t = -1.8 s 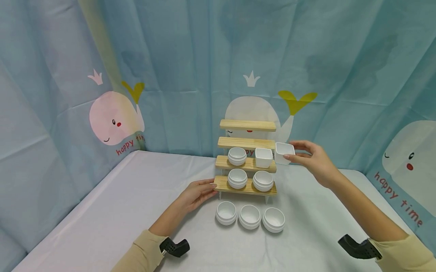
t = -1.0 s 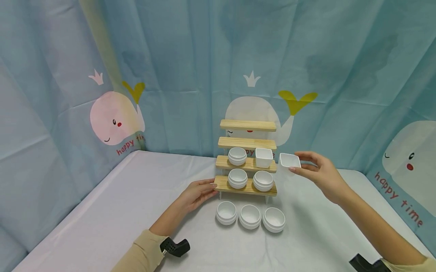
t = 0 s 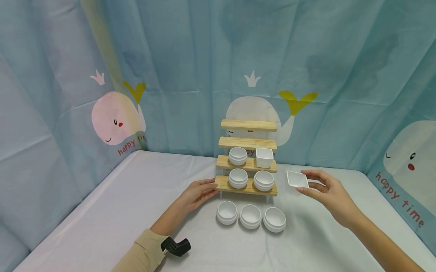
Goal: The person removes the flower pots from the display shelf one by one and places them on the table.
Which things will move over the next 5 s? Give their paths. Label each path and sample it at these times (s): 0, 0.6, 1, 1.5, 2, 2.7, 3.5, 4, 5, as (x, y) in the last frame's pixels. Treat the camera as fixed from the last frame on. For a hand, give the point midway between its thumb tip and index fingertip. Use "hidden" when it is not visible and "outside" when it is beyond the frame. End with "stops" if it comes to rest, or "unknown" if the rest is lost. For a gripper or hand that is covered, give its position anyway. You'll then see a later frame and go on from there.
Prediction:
white square flower pot: (296, 182) (298, 193) (299, 201) (300, 209) (299, 214) (298, 219) stops
right hand: (297, 181) (299, 192) (299, 199) (301, 207) (300, 213) (298, 219) (296, 221) (296, 221) (300, 216)

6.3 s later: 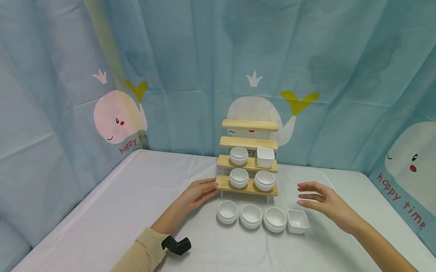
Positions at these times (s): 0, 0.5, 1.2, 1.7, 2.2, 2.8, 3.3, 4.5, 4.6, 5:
right hand: (295, 194) (289, 188) (282, 181) (273, 176) (264, 171) (252, 165) (243, 161) (235, 156) stops

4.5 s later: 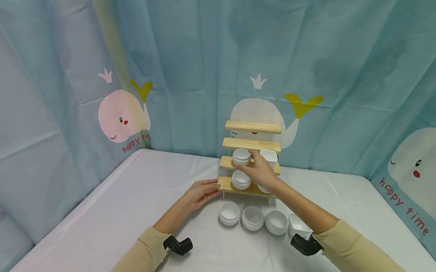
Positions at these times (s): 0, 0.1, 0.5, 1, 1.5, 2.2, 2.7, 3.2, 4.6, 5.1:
white round flower pot: (241, 157) (241, 157) (242, 157) (241, 157) (239, 156) (239, 157) (236, 157) (236, 157) (239, 164) (239, 169)
right hand: (238, 157) (238, 157) (237, 156) (238, 155) (237, 154) (236, 154) (233, 154) (231, 154) (234, 162) (235, 167)

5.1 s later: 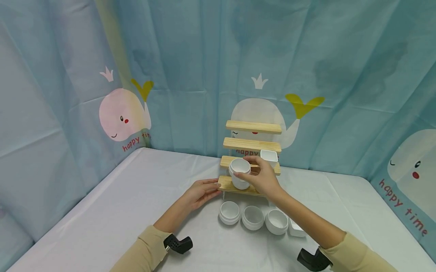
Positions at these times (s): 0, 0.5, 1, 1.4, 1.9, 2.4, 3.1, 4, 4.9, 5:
white round flower pot: (240, 168) (240, 176) (240, 183) (238, 192) (235, 202) (233, 211) (231, 222) (229, 232) stops
right hand: (236, 166) (236, 174) (235, 183) (233, 193) (231, 203) (229, 211) (227, 223) (224, 233) (221, 237) (220, 238)

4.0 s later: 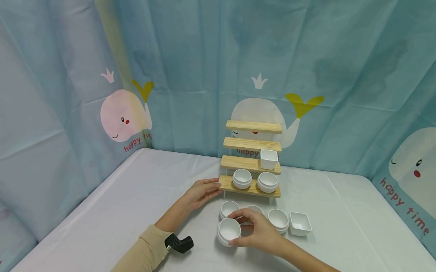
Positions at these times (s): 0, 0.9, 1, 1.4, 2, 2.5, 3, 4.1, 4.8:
right hand: (224, 232) (221, 237) (221, 237) (220, 237) (221, 236) (224, 232) (228, 227) (245, 203) (258, 190)

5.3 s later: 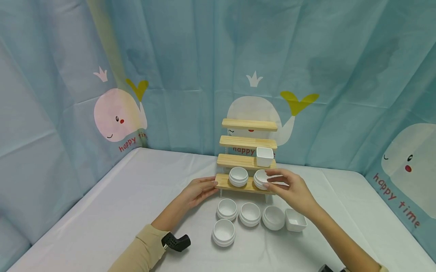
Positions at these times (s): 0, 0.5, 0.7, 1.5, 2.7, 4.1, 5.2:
right hand: (263, 179) (267, 175) (268, 173) (272, 162) (266, 153) stops

